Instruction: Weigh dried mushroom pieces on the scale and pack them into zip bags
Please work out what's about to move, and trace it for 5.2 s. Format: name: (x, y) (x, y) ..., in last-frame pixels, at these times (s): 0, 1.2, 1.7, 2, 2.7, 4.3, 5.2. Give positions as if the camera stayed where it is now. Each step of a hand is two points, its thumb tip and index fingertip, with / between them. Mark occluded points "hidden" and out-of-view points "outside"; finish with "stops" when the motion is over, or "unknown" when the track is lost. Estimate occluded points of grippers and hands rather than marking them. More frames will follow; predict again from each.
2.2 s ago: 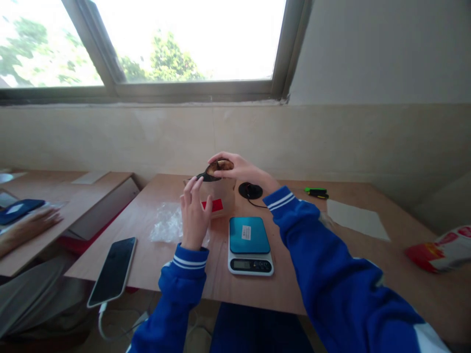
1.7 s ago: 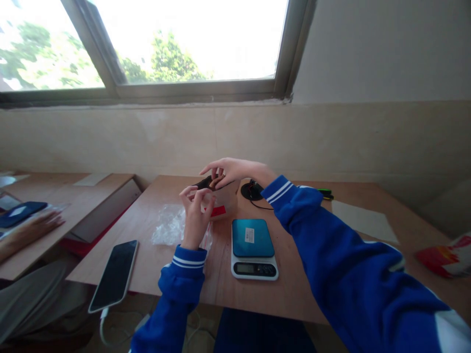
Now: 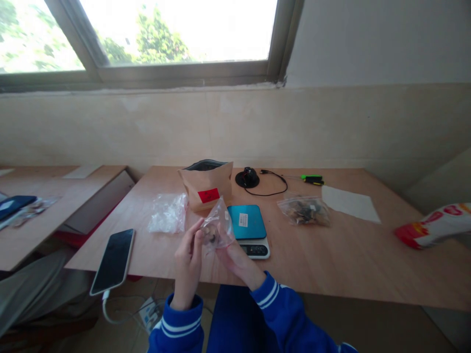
clear zip bag with red seal: (217, 227) (162, 211) (171, 213) stops
clear zip bag with white label: (304, 209) (304, 209) (304, 209) (304, 209) hidden (272, 262) (263, 254)
small bunch of dried mushroom pieces: (212, 236) (221, 236) (232, 201) (217, 156) (209, 166) hidden hidden
handful of dried mushroom slices: (305, 211) (305, 211) (305, 211) hidden hidden (268, 251) hidden
left hand: (200, 233)/(203, 221) (149, 225)/(143, 232) (161, 221)/(163, 213) (180, 198)/(178, 179) (210, 187)/(208, 179) (253, 248)/(254, 244) (255, 254)/(258, 262)
right hand: (218, 224)/(208, 226) (220, 229)/(221, 227) (231, 195)/(228, 192) (206, 151)/(205, 152) (199, 170)/(194, 168) (279, 271)/(263, 266) (254, 275)/(246, 247)

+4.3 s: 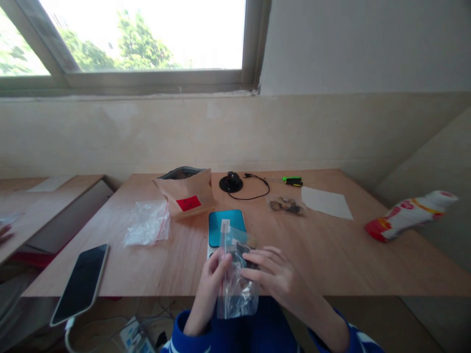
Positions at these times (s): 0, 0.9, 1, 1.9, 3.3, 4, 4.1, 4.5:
clear zip bag with white label: (238, 272) (222, 264) (222, 264) (224, 270) stops
left hand: (229, 255)/(233, 251) (227, 263)/(233, 271) (228, 261)/(234, 268) (233, 266)/(236, 281) (235, 271)/(241, 286) (234, 271)/(238, 290) stops
right hand: (256, 277)/(238, 274) (227, 285)/(221, 255) (228, 284)/(221, 257) (234, 273)/(225, 272) (234, 279)/(225, 274) (238, 274)/(225, 274) stops

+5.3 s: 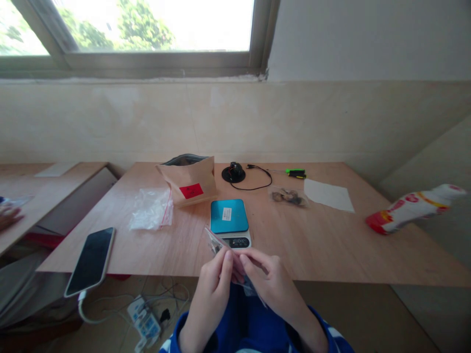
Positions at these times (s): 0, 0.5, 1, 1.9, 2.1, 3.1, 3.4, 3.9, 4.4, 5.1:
clear zip bag with white label: (227, 255) (228, 254) (228, 250) (241, 263) (241, 264) (232, 252) (254, 249) (255, 256) (236, 253) (239, 236)
handful of dried mushroom slices: hidden hidden hidden hidden hidden hidden (250, 255) (245, 252) (226, 251) (232, 228)
left hand: (232, 255)/(240, 267) (227, 256)/(235, 262) (233, 249)/(237, 268) (234, 257)/(237, 266) (235, 257)/(239, 267) (245, 259)/(245, 270) (241, 266)/(235, 286) (231, 262)/(237, 240) unknown
right hand: (240, 258)/(227, 255) (235, 272)/(226, 255) (243, 257)/(233, 254) (248, 264)/(236, 259) (248, 265)/(236, 260) (245, 259)/(242, 262) (276, 230)/(274, 229) (276, 221)/(276, 221) (253, 244)/(249, 248) (244, 229)/(235, 223)

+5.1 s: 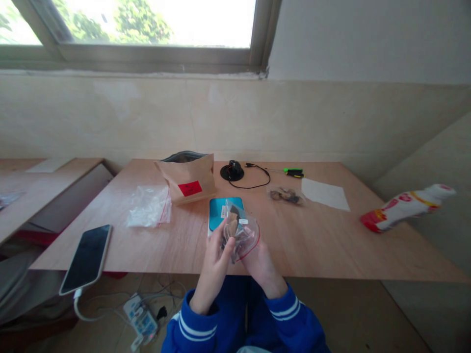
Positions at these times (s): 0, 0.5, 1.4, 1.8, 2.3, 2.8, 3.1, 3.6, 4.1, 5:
clear zip bag with white label: (238, 233) (236, 235) (222, 229) (217, 228) (208, 230) (211, 231) (210, 231) (206, 227) (178, 229) (183, 228)
handful of dried mushroom slices: (231, 226) (230, 234) (227, 230) (232, 224) (225, 224) (232, 222) (234, 217) (233, 211) (218, 194) (182, 153)
left hand: (231, 239)/(227, 219) (236, 250)/(222, 221) (219, 233)/(216, 225) (214, 232)/(213, 227) (205, 234)/(205, 232) (208, 235)/(207, 229) (208, 233)/(205, 228) (204, 233)/(202, 226) (175, 221)/(160, 209) (179, 204)/(179, 197)
right hand: (244, 227)/(234, 221) (241, 223)/(230, 222) (233, 219)/(233, 216) (230, 215)/(231, 212) (217, 223)/(218, 215) (240, 211)/(241, 209) (244, 206)/(243, 206) (242, 196)/(238, 199) unknown

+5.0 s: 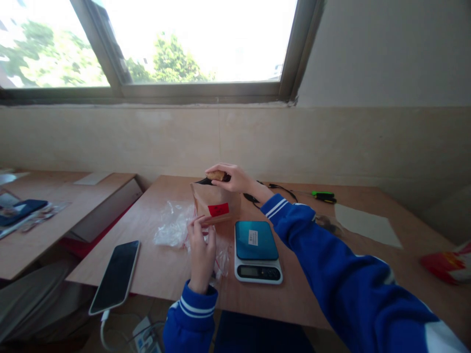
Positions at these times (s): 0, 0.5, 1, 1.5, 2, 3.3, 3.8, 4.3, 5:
clear zip bag with white label: (214, 255) (207, 255) (208, 258) (214, 253) (206, 256) (230, 254) (223, 246) (179, 222) (173, 222)
dark dried mushroom piece: hidden (210, 271) (212, 275) (212, 277) (222, 261) hidden hidden hidden hidden
left hand: (210, 227)/(210, 219) (198, 251)/(193, 246) (200, 259)/(200, 265) (202, 255)/(204, 247) (192, 257)/(194, 251) (212, 261)/(212, 254) (195, 259)/(201, 259) (159, 240)/(154, 233) (191, 227)/(183, 215)
right hand: (213, 181)/(205, 173) (223, 184)/(219, 188) (221, 256)/(213, 263) (210, 274)/(206, 270) (221, 257)/(222, 255) (226, 234)/(229, 227) (234, 210)/(235, 212) (225, 186)/(219, 189) (199, 192)/(217, 194)

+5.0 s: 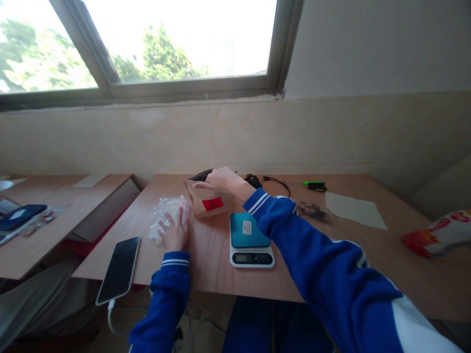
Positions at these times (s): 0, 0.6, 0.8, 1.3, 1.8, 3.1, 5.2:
zip bag of dried mushrooms: (311, 211) (311, 211) (311, 211) (306, 213) (295, 248) (253, 259) (267, 266)
left hand: (188, 222)/(180, 211) (189, 205)/(183, 195) (193, 214)/(189, 204) (248, 255)/(250, 250) (271, 255)/(270, 247) (276, 269)/(275, 275) (245, 258)/(253, 259)
right hand: (192, 187)/(210, 188) (208, 181)/(210, 177) (281, 185)/(275, 184) (308, 218)/(304, 212) unknown

